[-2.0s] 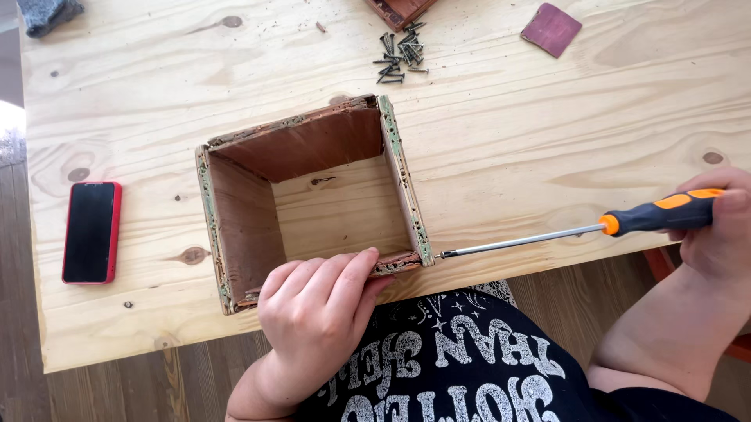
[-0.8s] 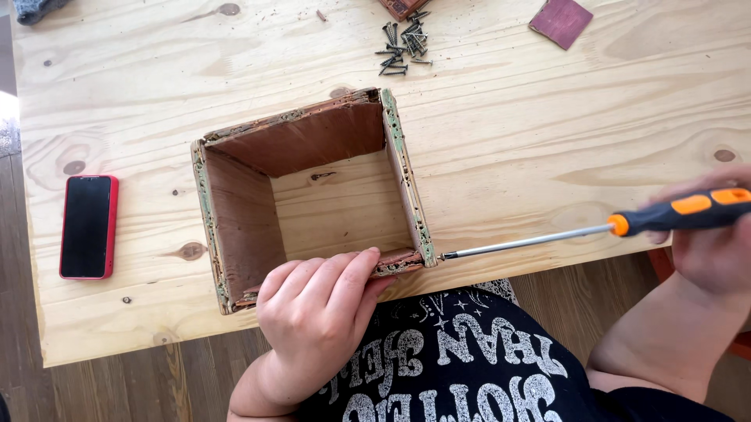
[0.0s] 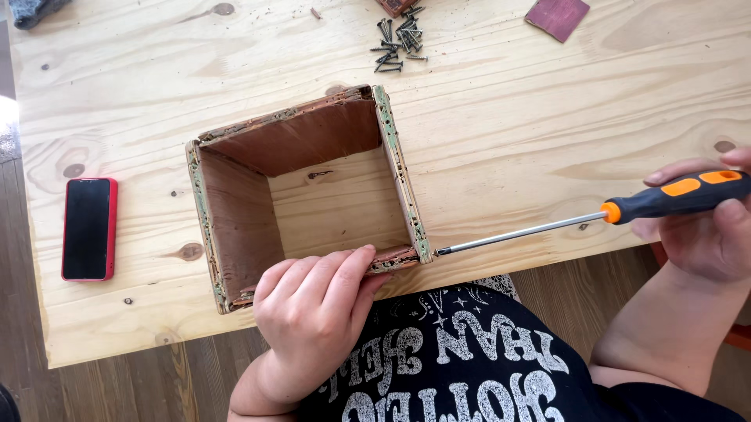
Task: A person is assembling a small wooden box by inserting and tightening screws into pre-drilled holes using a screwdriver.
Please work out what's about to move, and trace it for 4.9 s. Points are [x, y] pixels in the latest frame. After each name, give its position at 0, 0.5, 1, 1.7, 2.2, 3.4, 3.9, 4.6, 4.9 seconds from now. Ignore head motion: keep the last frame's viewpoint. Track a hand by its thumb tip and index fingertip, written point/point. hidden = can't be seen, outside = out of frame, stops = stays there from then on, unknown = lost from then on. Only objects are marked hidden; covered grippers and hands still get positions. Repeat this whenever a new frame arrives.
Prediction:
black and orange screwdriver: [610, 212] [623, 224] [608, 222] [573, 98] [570, 88] stops
open wooden box: [309, 197] [303, 201] [306, 202] [318, 207] [321, 205] [339, 178] [323, 181] [315, 183] [311, 185]
left hand: [382, 269]/[369, 255] [379, 269]/[367, 251] [383, 269]/[369, 252] [396, 272]/[382, 252] [399, 271]/[384, 250] [393, 249]/[375, 229] [388, 253]/[370, 232] [388, 255]/[373, 235] [384, 258]/[371, 237]
right hand: [739, 202]/[709, 158] [657, 204]/[699, 192] [614, 224]/[653, 198] [581, 124]/[592, 91] [395, 72]/[379, 75] [443, 244]/[445, 224] [437, 244]/[436, 238] [436, 241]/[438, 244] [475, 207]/[467, 190]

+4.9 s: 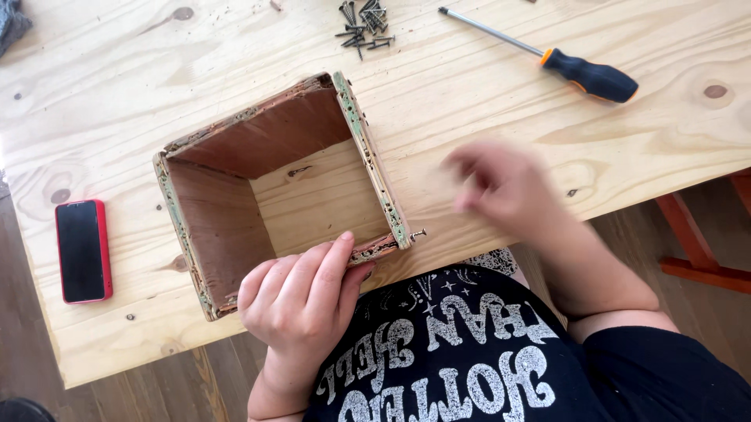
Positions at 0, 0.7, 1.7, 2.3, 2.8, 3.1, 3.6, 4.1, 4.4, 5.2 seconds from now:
black and orange screwdriver: [547, 57] [658, 105] [587, 227] [584, 201] [581, 205] [577, 204] [569, 202] [569, 202] [572, 202] [566, 210]
right hand: [459, 193]/[451, 176] [738, 126]/[715, 113] [705, 225]/[694, 209] [717, 181]/[679, 152] [707, 187]/[664, 158] [695, 179]/[655, 162] [680, 186]/[659, 147] [685, 178]/[653, 159] [679, 179]/[653, 157] [675, 171]/[638, 173]

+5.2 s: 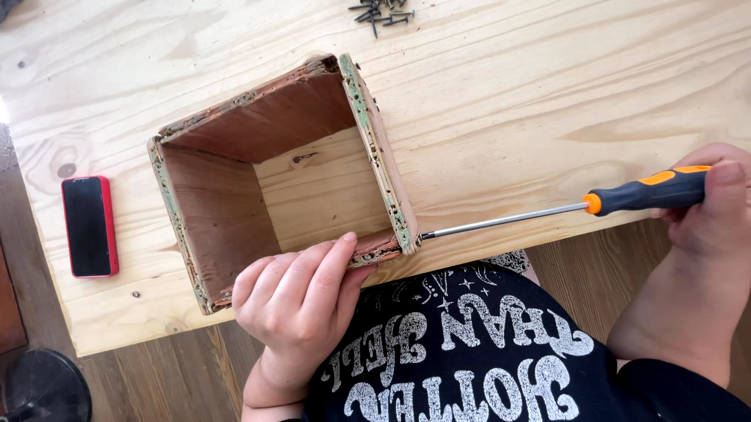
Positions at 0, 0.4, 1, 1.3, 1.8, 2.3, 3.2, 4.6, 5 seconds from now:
black and orange screwdriver: [591, 204] [603, 206] [603, 189] [631, 195] [613, 193] [604, 191] hidden [577, 49] [577, 49]
open wooden box: [282, 184] [287, 180] [293, 186] [288, 186] [290, 186] [289, 187] [276, 215] [329, 162] [314, 181]
left hand: [364, 261]/[350, 240] [369, 257]/[356, 238] [376, 261]/[362, 238] [372, 261]/[360, 241] [376, 264]/[361, 241] [375, 264]/[360, 242] [379, 283]/[359, 252] [403, 242]/[379, 219] [393, 252]/[371, 231]
right hand: [727, 168]/[681, 167] [640, 205]/[712, 161] [686, 126]/[657, 142] [717, 188]/[738, 120] outside/[720, 148] outside/[704, 158] [417, 4]/outside [454, 207]/[461, 203] [447, 241]/[449, 221]

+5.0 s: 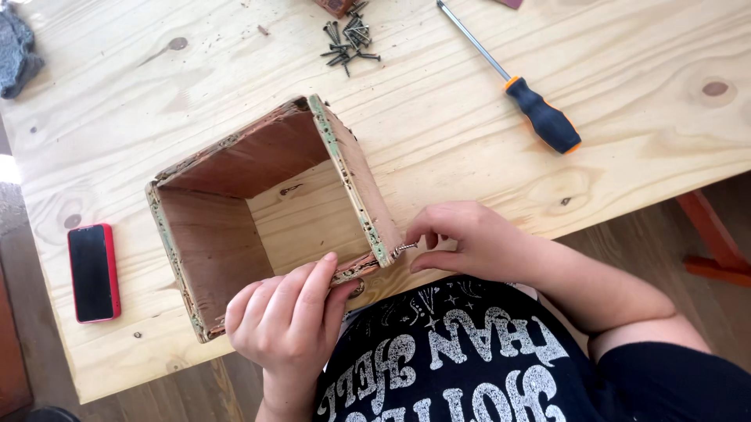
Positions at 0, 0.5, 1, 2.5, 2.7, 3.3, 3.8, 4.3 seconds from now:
black and orange screwdriver: [513, 84] [513, 84] [514, 96] [569, 195] [569, 196] [563, 203] [563, 203] [554, 199]
open wooden box: [272, 218] [257, 222] [254, 231] [266, 217] [268, 215] [268, 215] [267, 222] [259, 236]
left hand: [349, 277]/[330, 259] [339, 282]/[326, 262] [337, 290]/[324, 269] [343, 284]/[331, 267] [346, 284]/[332, 266] [345, 286]/[331, 267] stops
right hand: [410, 263]/[411, 244] [406, 249]/[404, 244] [546, 139]/[558, 110] [654, 167]/[637, 148] [664, 167]/[651, 151] [668, 175]/[653, 151] [677, 169]/[654, 135] [703, 153]/[633, 145]

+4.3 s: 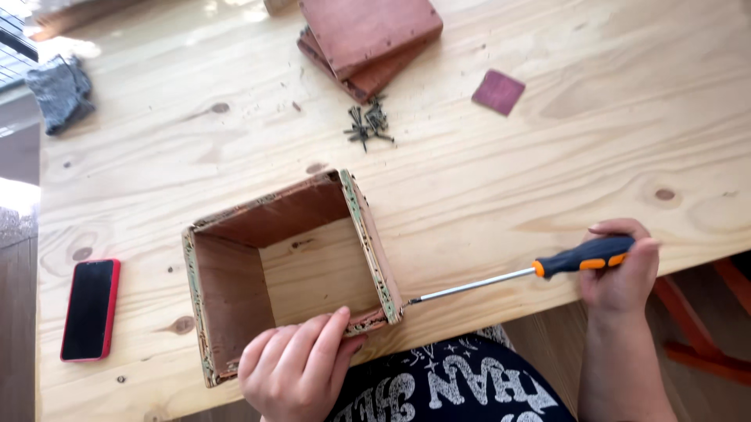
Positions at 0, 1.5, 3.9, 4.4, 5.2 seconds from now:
black and orange screwdriver: [539, 268] [535, 260] [533, 252] [532, 248] [529, 255]
right hand: [656, 239]/[602, 228] [616, 215]/[588, 222] [600, 235]/[596, 207] [605, 227]/[593, 205] [623, 233]/[604, 217]

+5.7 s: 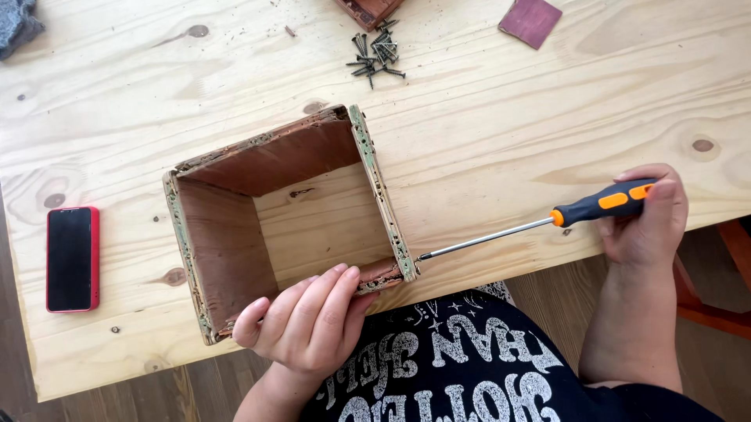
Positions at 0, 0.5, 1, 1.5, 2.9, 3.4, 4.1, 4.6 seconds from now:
black and orange screwdriver: [556, 217] [554, 203] [560, 202] [558, 208] [551, 193] [568, 111] [545, 113] [488, 45]
left hand: [367, 295]/[353, 273] [360, 297]/[350, 276] [360, 301]/[351, 278] [358, 306]/[351, 282] [367, 287]/[343, 267] [365, 280]/[343, 262] [367, 283]/[344, 263] [369, 289]/[351, 268]
right hand: [666, 181]/[628, 179] [656, 154]/[636, 154] [668, 167]/[660, 142] [664, 185]/[655, 153] [637, 154]/[614, 160] [610, 156]/[633, 132] [571, 162]/[597, 126] [462, 105]/[461, 83]

